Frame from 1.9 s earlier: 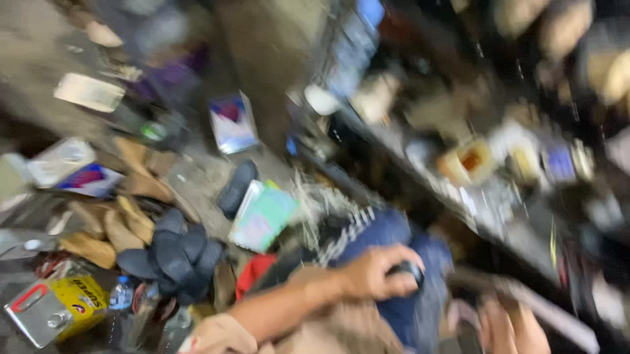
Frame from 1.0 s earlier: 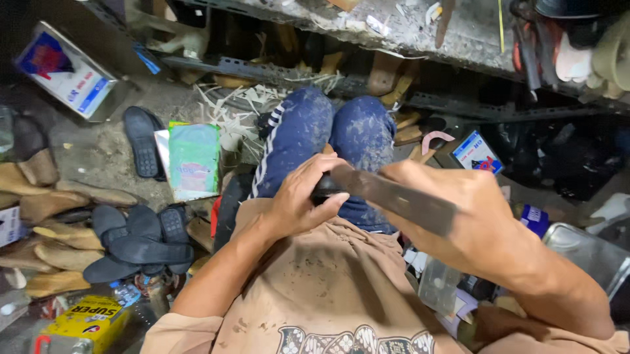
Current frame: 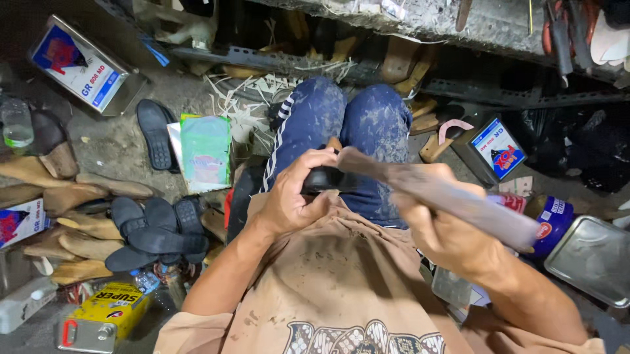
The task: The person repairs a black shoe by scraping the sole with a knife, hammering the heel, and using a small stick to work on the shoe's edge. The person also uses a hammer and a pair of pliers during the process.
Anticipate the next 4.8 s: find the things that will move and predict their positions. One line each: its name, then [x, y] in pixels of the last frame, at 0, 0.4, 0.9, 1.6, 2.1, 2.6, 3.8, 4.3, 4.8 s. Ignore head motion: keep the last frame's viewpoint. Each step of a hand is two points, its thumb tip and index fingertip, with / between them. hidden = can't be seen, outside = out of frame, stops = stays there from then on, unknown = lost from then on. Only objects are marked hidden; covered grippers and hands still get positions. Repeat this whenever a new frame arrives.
black shoe on a wooden last: [323, 179] [314, 177] [299, 170] [290, 184] [269, 163] [306, 180] hidden hidden hidden
wooden-handled cobbler's hammer: [433, 195] [411, 195] [508, 40] [522, 11] stops
left hand: [335, 196]/[336, 165] [330, 191]/[330, 167] [257, 185]/[263, 163] [175, 197]/[193, 172] [232, 159]/[263, 146] [289, 174]/[288, 152] [239, 158]/[234, 140] [177, 186]/[177, 182] [162, 162]/[150, 173]
right hand: [405, 202]/[395, 188] [392, 205]/[388, 208] [504, 65]/[512, 47] [353, 228]/[359, 149] [322, 210]/[355, 133] [379, 212]/[353, 163] outside [456, 138]/[415, 131] unknown

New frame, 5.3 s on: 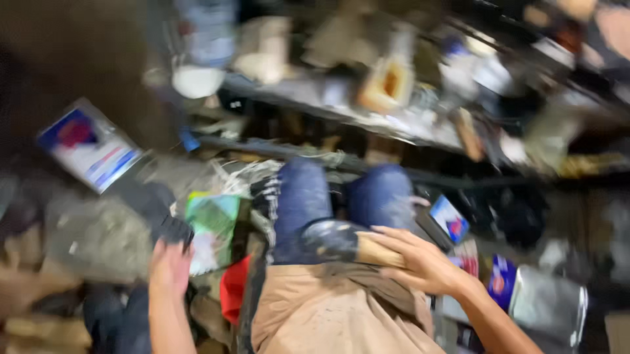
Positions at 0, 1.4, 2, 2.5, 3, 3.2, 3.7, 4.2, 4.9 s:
black shoe on a wooden last: [352, 244] [476, 251] stops
black rubber sole: [162, 216] [431, 227] [433, 242] [464, 287] [476, 298] [472, 298] [426, 270] [417, 246] [438, 252]
flat steel knife: [450, 114] [450, 114] [474, 103] [421, 247] [422, 249] [421, 255] [494, 210] [443, 227] [413, 267]
left hand: [175, 245]/[167, 236] [389, 203]/[386, 179] [387, 210]/[396, 183] [416, 246]/[427, 219] [430, 253]/[446, 229] [425, 251]/[444, 232] [356, 282]/[369, 201] [382, 228]/[394, 194] [404, 264]/[400, 209]
right hand: [386, 279]/[374, 241] [474, 125]/[472, 121] [475, 108]/[467, 106] [443, 254]/[437, 250] [443, 260]/[443, 254] [440, 264]/[438, 254] [498, 226]/[491, 211] [455, 251]/[451, 222] [438, 293]/[431, 263]

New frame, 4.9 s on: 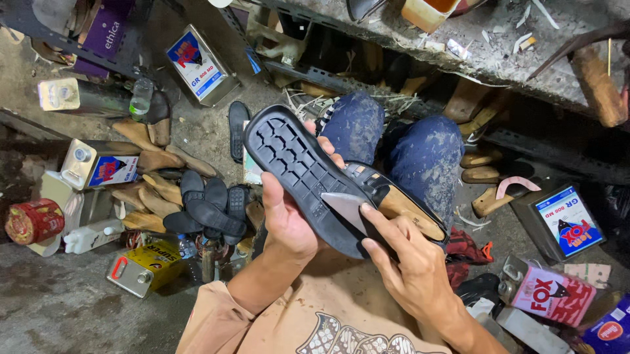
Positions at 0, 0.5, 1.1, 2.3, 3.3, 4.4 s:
black rubber sole: [310, 182] [302, 191] [326, 188] [355, 227] [363, 238] [329, 218]
flat steel knife: [356, 213] [348, 218] [358, 208] [371, 187] [362, 162] outside
left hand: [267, 183]/[311, 133] [252, 194]/[275, 133] [285, 188]/[330, 145] [322, 193]/[353, 159] [342, 193]/[347, 164] [288, 213]/[324, 157]
right hand: [370, 247]/[370, 212] [363, 250]/[361, 217] [353, 217]/[353, 199] [392, 217]/[392, 187] [364, 180]/[364, 168] [590, 10]/outside

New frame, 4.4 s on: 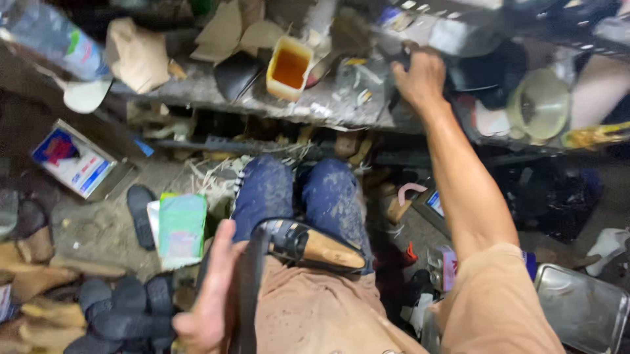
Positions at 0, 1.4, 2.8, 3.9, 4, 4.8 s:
black shoe on a wooden last: [313, 246] [262, 224] [255, 228] [301, 227] [289, 221] [292, 218]
black rubber sole: [250, 285] [232, 227] [239, 245] [273, 241] [263, 234] [288, 210]
left hand: [204, 297]/[231, 226] [270, 245]/[226, 171] [217, 200]/[216, 161] [305, 271]/[299, 184] [303, 253]/[304, 183] [291, 205]/[339, 196]
right hand: [399, 66]/[407, 42] [275, 261]/[286, 220] [328, 242]/[311, 213] [341, 302]/[313, 239] [334, 290]/[308, 225] [421, 123]/[433, 113]

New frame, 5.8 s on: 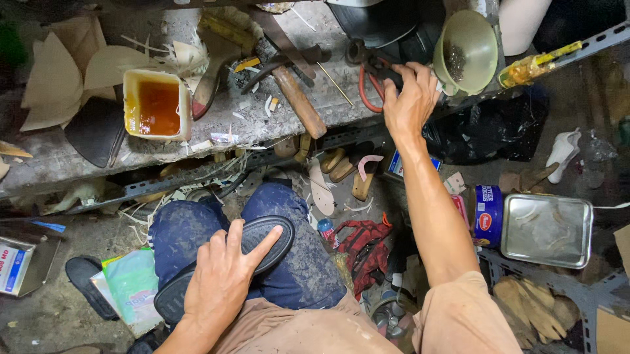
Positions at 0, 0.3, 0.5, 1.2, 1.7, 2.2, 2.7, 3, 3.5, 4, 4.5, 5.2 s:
wooden-handled cobbler's hammer: [293, 93] [293, 93] [293, 93] [293, 93] [293, 93] [293, 93] [293, 93] [287, 92] [269, 110] [357, 258] [374, 263] [317, 258]
dark metal pliers: [379, 67] [379, 81] stops
left hand: [235, 261]/[280, 232] [237, 261]/[282, 232] [239, 260]/[281, 232] [242, 254]/[264, 225] [245, 253]/[260, 224] [240, 255]/[258, 225] [245, 255]/[259, 226] [237, 255]/[263, 224] [241, 254]/[265, 223] stops
right hand: [388, 89]/[394, 72] [360, 89]/[360, 84] [345, 84]/[349, 82] [284, 236]/[286, 240] [284, 233]/[287, 240] [280, 238]/[283, 239] [294, 212]/[294, 222] [292, 121]/[305, 102] [270, 137]/[282, 106] [350, 276]/[337, 267] [345, 282]/[334, 289] [299, 272]/[296, 252]

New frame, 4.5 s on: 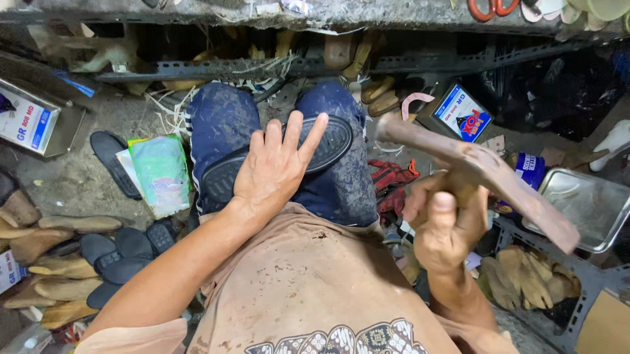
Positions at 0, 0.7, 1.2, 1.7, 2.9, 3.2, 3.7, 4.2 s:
black shoe on a wooden last: [278, 167] [275, 171] [274, 131] [293, 153] [292, 173] [303, 182] [287, 224] [263, 242]
wooden-handled cobbler's hammer: [465, 175] [392, 161] outside outside stops
black rubber sole: [278, 159] [274, 161] [286, 121] [302, 190] [323, 197] [326, 202] [301, 255] [277, 275]
left hand: [293, 148]/[325, 120] [294, 148]/[325, 118] [291, 172]/[264, 91] [243, 129]/[287, 121] [286, 206]/[279, 115] [326, 238]/[275, 147] [316, 278]/[277, 203] [284, 279]/[221, 220]
right hand: [418, 192]/[394, 200] [365, 173]/[363, 153] [391, 29]/outside [285, 211]/[321, 146] [338, 218]/[337, 125] [325, 230]/[331, 144] [313, 267]/[317, 176] outside

